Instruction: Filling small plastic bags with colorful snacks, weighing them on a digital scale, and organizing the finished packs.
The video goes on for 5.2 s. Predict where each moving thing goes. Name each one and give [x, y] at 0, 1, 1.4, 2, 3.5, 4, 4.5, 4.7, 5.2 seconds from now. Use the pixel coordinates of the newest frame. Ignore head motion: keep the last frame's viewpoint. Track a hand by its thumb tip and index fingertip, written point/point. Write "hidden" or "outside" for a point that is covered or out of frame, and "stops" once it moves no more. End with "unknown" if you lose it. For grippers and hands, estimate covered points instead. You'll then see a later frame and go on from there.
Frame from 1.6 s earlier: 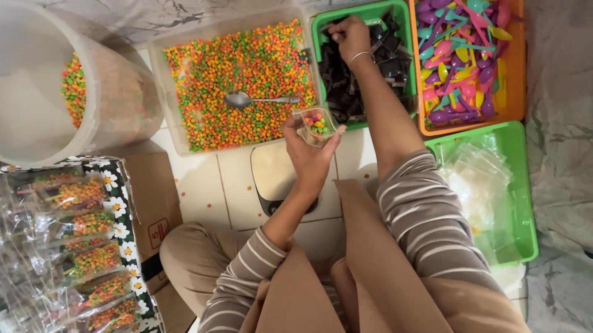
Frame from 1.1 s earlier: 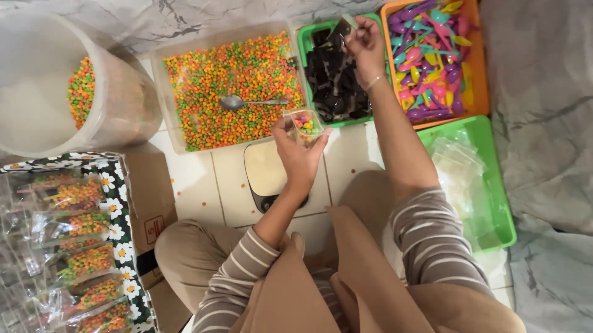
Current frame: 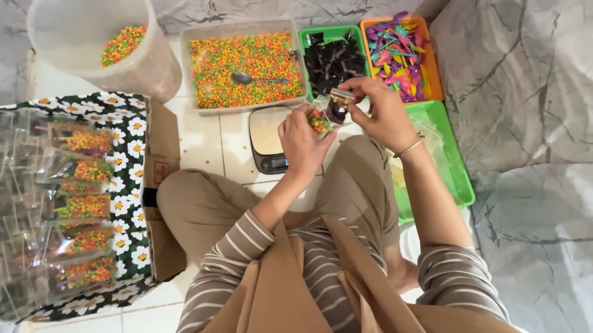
clear bag of colorful snacks: [321, 119] [331, 123] [328, 120] [318, 123] [327, 146] [323, 148] [329, 145] [322, 134] [320, 147]
small dark brown sachet: [338, 105] [340, 118] [332, 108] [320, 113] [330, 127] [328, 130] [331, 129] [329, 121] [322, 128]
left hand: [339, 135]/[311, 108] [351, 133]/[322, 109] [347, 126]/[316, 105] [339, 128]/[306, 108] [318, 115]/[330, 107] [312, 116]/[323, 111] [328, 133]/[319, 131] [328, 128]/[324, 123] [312, 124]/[307, 121]
right hand: [349, 110]/[342, 89] [344, 117]/[348, 117] [337, 121]/[336, 109] [328, 121]/[324, 111] [352, 117]/[345, 117] [348, 131]/[347, 126] [346, 130]/[345, 123] [339, 122]/[340, 114] [330, 114]/[334, 109]

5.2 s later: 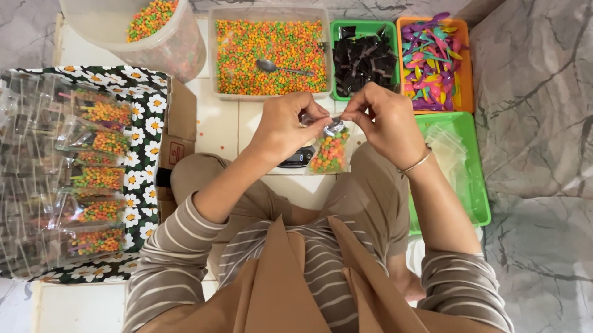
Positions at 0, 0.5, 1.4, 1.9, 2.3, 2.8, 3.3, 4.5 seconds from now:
clear bag of colorful snacks: [330, 148] [321, 144] [303, 140] [146, 134] [89, 224] [117, 230] [106, 237] [106, 239]
small dark brown sachet: [335, 129] [327, 131] [308, 128] [130, 127] hidden hidden hidden hidden
left hand: [325, 123]/[320, 119] [324, 122]/[309, 107] [295, 122]/[291, 108] [117, 132]/[100, 128] [51, 232]/[32, 230] [84, 248]/[77, 240] [150, 236]/[149, 207] [106, 169]/[99, 163]
right hand: [345, 115]/[351, 111] [336, 123]/[338, 118] [332, 120]/[332, 117] [381, 122]/[385, 120] [371, 135]/[373, 138] [364, 129]/[362, 133] [367, 125]/[366, 129] [373, 145]/[379, 146]

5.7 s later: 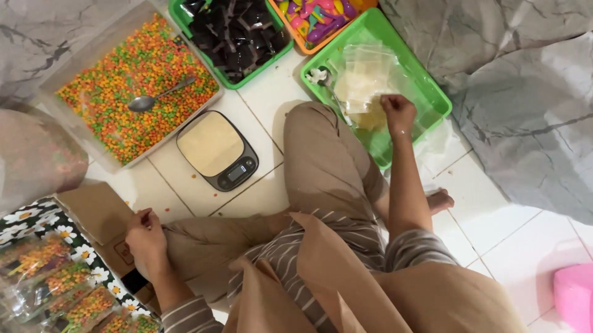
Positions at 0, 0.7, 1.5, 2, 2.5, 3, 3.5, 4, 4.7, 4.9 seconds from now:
small clear zip bag: [372, 88] [373, 80] [402, 62] [329, 93] [306, 113] [300, 128] [301, 129] [307, 135] stops
left hand: [150, 214]/[150, 211] [147, 216]/[148, 213] [135, 213]/[132, 208] [353, 141]/[274, 86] [335, 126]/[274, 90] [312, 139]/[281, 105] [313, 140]/[289, 106] [315, 143]/[302, 114] [301, 133]/[298, 112] [286, 135]/[288, 102]
right hand: [381, 99]/[384, 98] [359, 92]/[385, 84] [404, 84]/[411, 84] [345, 112]/[356, 118] [341, 122]/[341, 106] [309, 131]/[309, 125] [311, 128]/[310, 126] [309, 138]/[309, 136] [311, 138]/[306, 132] [308, 141]/[309, 123]

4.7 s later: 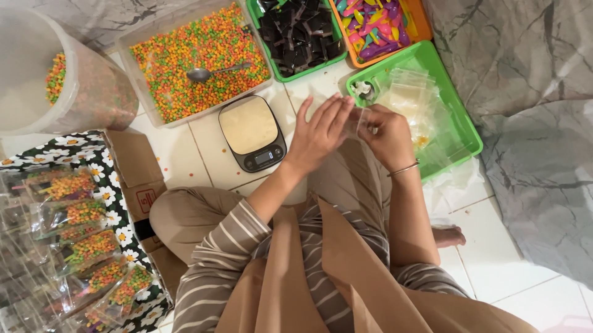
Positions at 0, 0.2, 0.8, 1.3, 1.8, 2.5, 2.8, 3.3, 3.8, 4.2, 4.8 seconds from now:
small clear zip bag: [353, 123] [352, 123] [369, 117] [348, 134] [335, 127] [175, 106] [146, 105] [117, 103] [113, 99] [125, 94] [168, 90]
metal spoon: [216, 71] [216, 71] [216, 71] [216, 71] [216, 71] [216, 71] [227, 79] [233, 80] [225, 72] [246, 72] [247, 71]
left hand: [347, 125]/[352, 98] [332, 126]/[345, 90] [323, 130]/[325, 99] [344, 164]/[351, 99] [338, 146]/[338, 100] [204, 113]/[146, 90] [175, 107]/[131, 93] [148, 107]/[92, 90] [148, 102]/[86, 84] [155, 100]/[105, 79] [187, 99]/[157, 71]
right hand: [355, 130]/[352, 123] [351, 132]/[356, 117] [360, 131]/[357, 118] [349, 144]/[348, 129] [337, 136]/[335, 129] [294, 109]/[293, 105] [259, 79]/[252, 77] [256, 73]/[256, 72] [249, 68]/[244, 68] [263, 58]/[261, 56] [265, 57]/[262, 57]

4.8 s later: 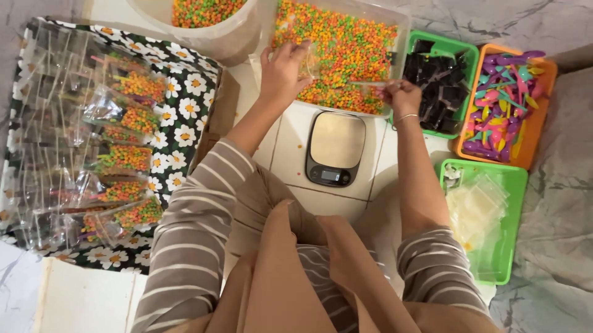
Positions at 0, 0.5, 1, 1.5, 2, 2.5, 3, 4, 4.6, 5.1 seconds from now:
small clear zip bag: [301, 63] [324, 60] [328, 38] [325, 40] [299, 34] [289, 28] [286, 34] [323, 46] [297, 30] [295, 32]
metal spoon: [363, 83] [366, 55] [343, 56] [338, 55] [366, 29] [325, 82] [327, 75] [349, 39] [324, 66] [320, 81]
left hand: [309, 80]/[308, 42] [328, 79]/[325, 36] [331, 55]/[323, 12] [332, 59]/[322, 17] [306, 55]/[291, 15] [303, 47]/[279, 5] [299, 52]/[278, 12] [332, 63]/[316, 18] [312, 48]/[285, 6] [309, 52]/[284, 9]
right hand: [391, 85]/[388, 83] [400, 46]/[397, 46] [346, 62]/[340, 54] [346, 58]/[339, 52] [407, 46]/[406, 34] [341, 78]/[336, 76] [357, 72]/[352, 70] [361, 43]/[357, 34] [340, 66]/[337, 61] [341, 77]/[336, 76]

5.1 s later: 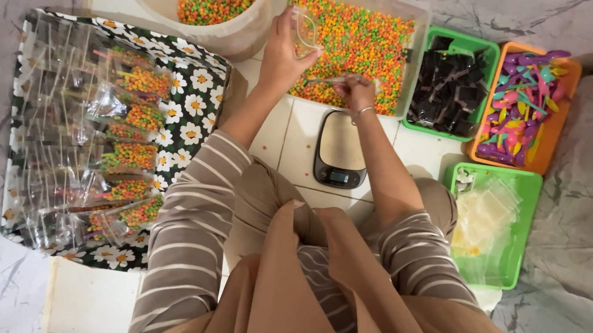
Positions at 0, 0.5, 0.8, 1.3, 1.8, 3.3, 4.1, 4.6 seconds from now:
small clear zip bag: [304, 31] [318, 43] [329, 46] [311, 41] [293, 32] [332, 46] [320, 48] [336, 53]
metal spoon: [328, 80] [385, 36] [381, 35] [364, 31] [327, 80] [375, 28] [377, 66] [364, 84]
left hand: [318, 52]/[294, 8] [325, 62]/[311, 17] [332, 66]/[323, 19] [320, 58]/[298, 15] [303, 49]/[286, 13] [340, 64]/[325, 17] [323, 47]/[320, 23] [349, 39]/[327, 21]
right hand: [350, 76]/[344, 75] [435, 37]/[428, 33] [424, 30]/[418, 26] [397, 42]/[391, 33] [346, 76]/[341, 73] [403, 20]/[400, 19] [405, 69]/[403, 66] [373, 75]/[375, 67]

